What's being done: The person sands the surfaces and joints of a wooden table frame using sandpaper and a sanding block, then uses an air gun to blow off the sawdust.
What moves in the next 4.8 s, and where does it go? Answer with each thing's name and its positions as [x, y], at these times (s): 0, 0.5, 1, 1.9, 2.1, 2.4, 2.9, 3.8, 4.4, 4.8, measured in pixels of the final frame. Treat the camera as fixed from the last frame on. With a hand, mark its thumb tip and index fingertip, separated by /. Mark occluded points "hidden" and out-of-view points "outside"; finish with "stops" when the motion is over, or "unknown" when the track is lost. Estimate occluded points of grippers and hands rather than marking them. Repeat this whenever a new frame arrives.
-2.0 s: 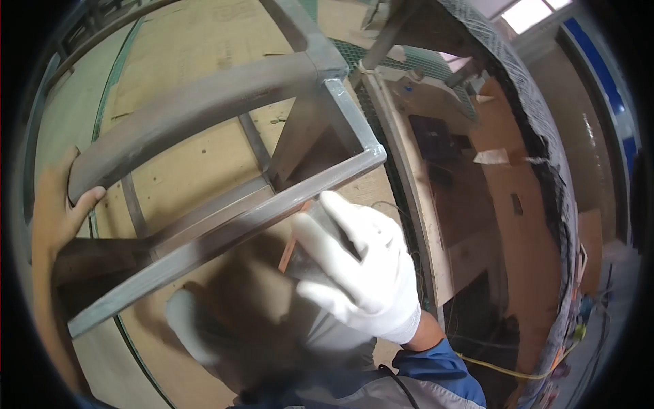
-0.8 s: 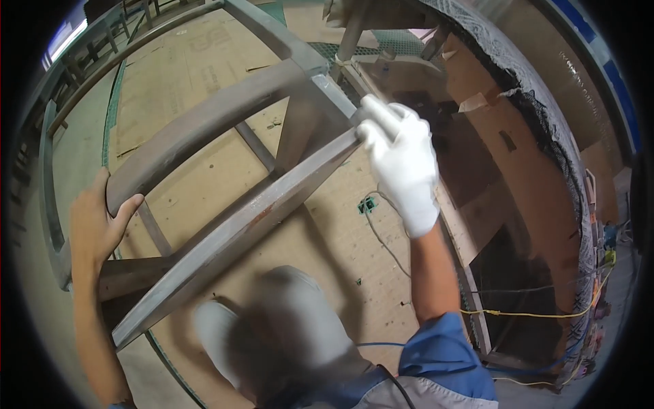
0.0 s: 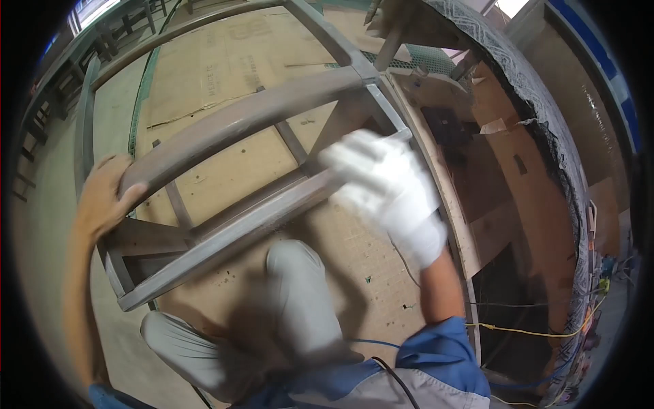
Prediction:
wooden table frame: [240, 128] [207, 143] [149, 174] [143, 173] [139, 175] [140, 178] [137, 176] [116, 188] [113, 191] [135, 184]
gray and orange sanding block: [342, 169] [200, 256] [165, 285] [98, 246] [97, 255] [115, 292] [107, 239] [110, 249] [152, 217] [120, 186]
left hand: [142, 186]/[127, 171] [116, 210]/[99, 201] [123, 183]/[120, 185] [90, 171]/[108, 176] [83, 173]/[104, 178] [84, 176]/[105, 180] [84, 167]/[107, 172] [87, 175]/[104, 180] [83, 176]/[105, 181] [95, 125]/[108, 128]
right hand: [345, 189]/[336, 153] [220, 273]/[194, 242] [184, 316]/[148, 276] [98, 258]/[101, 224] [96, 270]/[104, 249] [116, 307]/[118, 274] [101, 246]/[106, 207] [113, 263]/[103, 219] [147, 229]/[155, 194] [142, 198]/[105, 191]

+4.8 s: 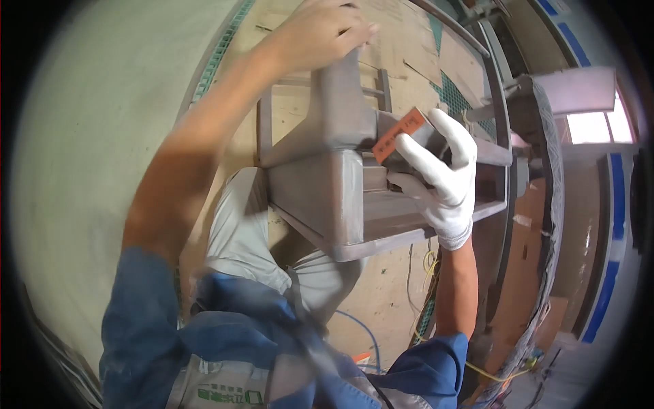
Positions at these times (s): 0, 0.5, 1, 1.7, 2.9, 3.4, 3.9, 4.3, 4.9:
wooden table frame: [373, 128] [343, 129] [351, 162] [368, 175] [380, 121] [397, 122] [396, 121] [405, 117] [420, 118]
gray and orange sanding block: [409, 141] [375, 123] [358, 127] [360, 108] [428, 134] [473, 156] [430, 124] [488, 151] [510, 149]
left hand: [369, 25]/[361, 36] [368, 8]/[358, 21] [366, 12]/[356, 23] [358, 16]/[347, 29] [356, 14]/[341, 34] [347, 2]/[333, 30] [341, 4]/[330, 31] [337, 1]/[325, 30] outside/[317, 23]
right hand: [414, 166]/[402, 136] [390, 143]/[351, 133] [349, 152]/[326, 140] [370, 157]/[354, 109] [434, 154]/[425, 133] [456, 160]/[464, 135] [414, 157]/[420, 129] [472, 159]/[492, 137] [501, 139]/[511, 139]

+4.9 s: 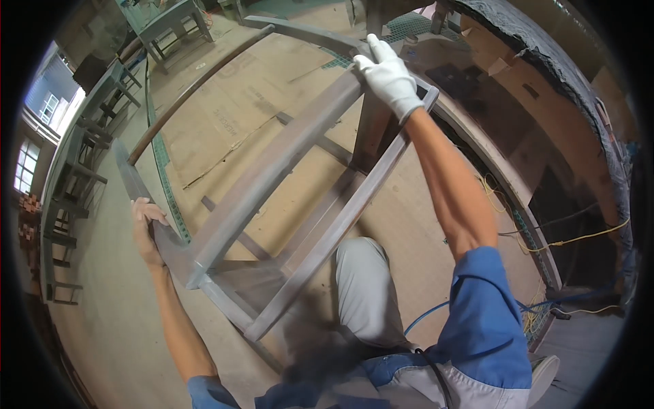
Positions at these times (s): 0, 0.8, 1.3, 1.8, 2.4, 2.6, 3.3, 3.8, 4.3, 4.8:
wooden table frame: [281, 153] [289, 150] [262, 178] [267, 168] [255, 197] [256, 202] [248, 229] [243, 216] [263, 213] [252, 214]
gray and orange sanding block: [368, 56] [262, 149] [238, 188] [225, 225] [263, 324] [226, 288] [250, 295] [244, 312] [232, 324] [234, 321]
left hand: [137, 216]/[157, 218] [135, 219]/[156, 225] [141, 213]/[160, 221] [152, 207]/[170, 218] [188, 189]/[191, 212] [185, 191]/[192, 208] [176, 198]/[186, 199] [170, 198]/[174, 203] [166, 203]/[170, 211] [163, 212]/[168, 223]
right hand: [348, 65]/[358, 47] [255, 172]/[267, 119] [253, 205]/[231, 159] [238, 236]/[217, 195] [271, 333]/[244, 306] [228, 298]/[212, 269] [294, 307]/[230, 301] [279, 308]/[233, 326] [254, 322]/[218, 333] [265, 329]/[231, 334]

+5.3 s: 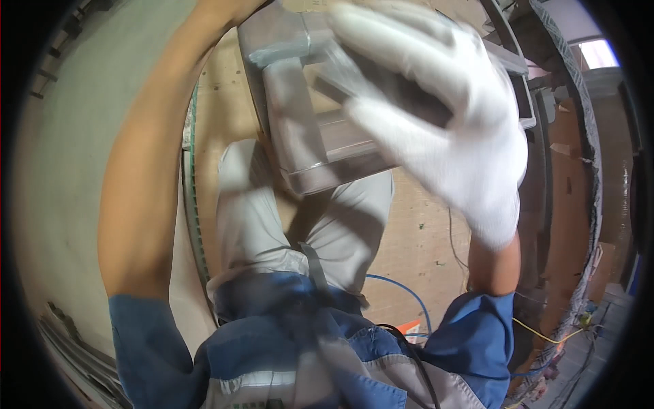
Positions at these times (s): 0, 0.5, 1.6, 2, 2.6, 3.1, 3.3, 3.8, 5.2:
wooden table frame: [337, 61] [381, 45] [384, 45] [389, 53] [401, 51] [429, 50] [427, 45] [423, 49] [413, 46]
gray and orange sanding block: [363, 82] [309, 94] [336, 187] [330, 199] [455, 160] [522, 133] [504, 129] [468, 130] [388, 143]
left hand: outside outside [381, 17]/[344, 7] [374, 19]/[320, 16] [357, 24]/[298, 30] [346, 22]/[293, 27] [333, 24]/[286, 33] [321, 20]/[278, 31] [322, 30]/[286, 34]
right hand: [367, 113]/[352, 40] [315, 127]/[336, 80] [330, 212]/[349, 155] [323, 223]/[307, 168] [424, 175]/[459, 138] [519, 135]/[533, 122] [490, 141]/[505, 119] [455, 155]/[464, 125] [415, 165]/[417, 143]

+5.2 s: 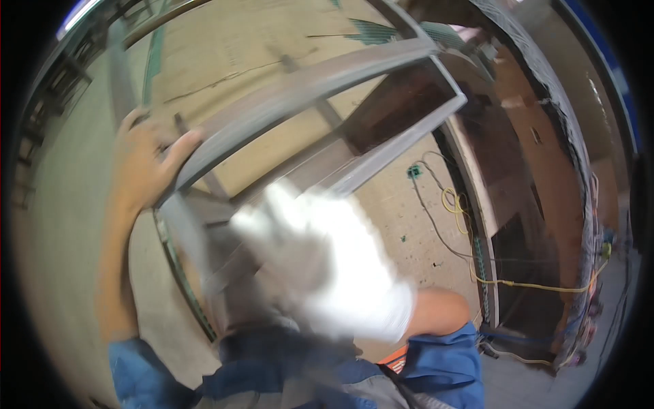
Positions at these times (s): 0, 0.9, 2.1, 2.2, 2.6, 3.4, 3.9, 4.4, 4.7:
wooden table frame: [286, 97] [281, 139] [255, 157] [242, 153] [237, 158] [205, 166] [219, 148] [228, 137] [242, 127]
gray and orange sanding block: [268, 225] [412, 156] [186, 317] [192, 291] [210, 287] [212, 242] [220, 224] [174, 236] [187, 226]
left hand: [194, 134]/[174, 147] [180, 161]/[174, 170] [218, 160]/[184, 167] [211, 167]/[187, 155] [149, 204]/[177, 171] [156, 186]/[193, 138] [154, 189]/[186, 141] [148, 186]/[184, 138] [146, 190]/[185, 142]
right hand: [304, 233]/[297, 212] [376, 189]/[376, 151] [170, 317]/[201, 277] [161, 306]/[207, 277] [187, 273]/[242, 287] [187, 244]/[228, 252] [182, 235]/[214, 196] [162, 214]/[187, 207] [169, 215]/[193, 205]

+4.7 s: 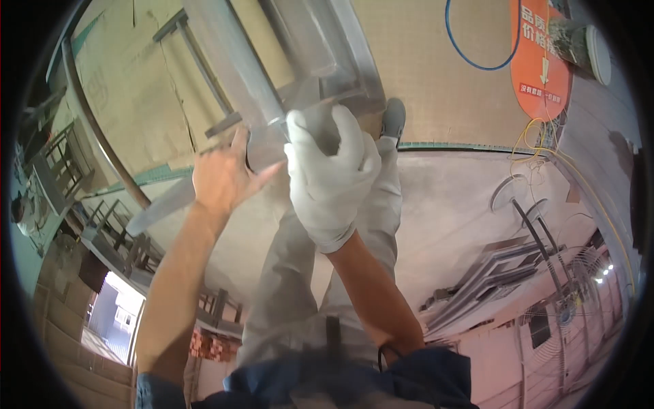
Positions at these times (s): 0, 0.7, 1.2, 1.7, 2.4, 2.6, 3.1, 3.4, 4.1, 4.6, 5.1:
wooden table frame: [235, 66] [224, 53] [227, 54] [232, 59] [238, 42] [242, 21] [214, 6] [234, 26] hidden hidden hidden
gray and orange sanding block: [319, 125] [318, 127] [366, 105] [332, 115] [253, 91] [252, 59] outside hidden hidden hidden hidden
left hand: [280, 162]/[242, 122] [275, 162]/[236, 130] [273, 155]/[232, 122] [276, 158]/[238, 130] [273, 169]/[259, 145] [290, 162]/[275, 143] [330, 126]/[283, 118] [323, 140]/[283, 149] outside unknown
right hand: [306, 141]/[302, 114] [297, 153]/[295, 124] [324, 110]/[345, 112] [308, 144]/[324, 114] [245, 114]/[258, 57] [238, 76]/[248, 23] outside unknown

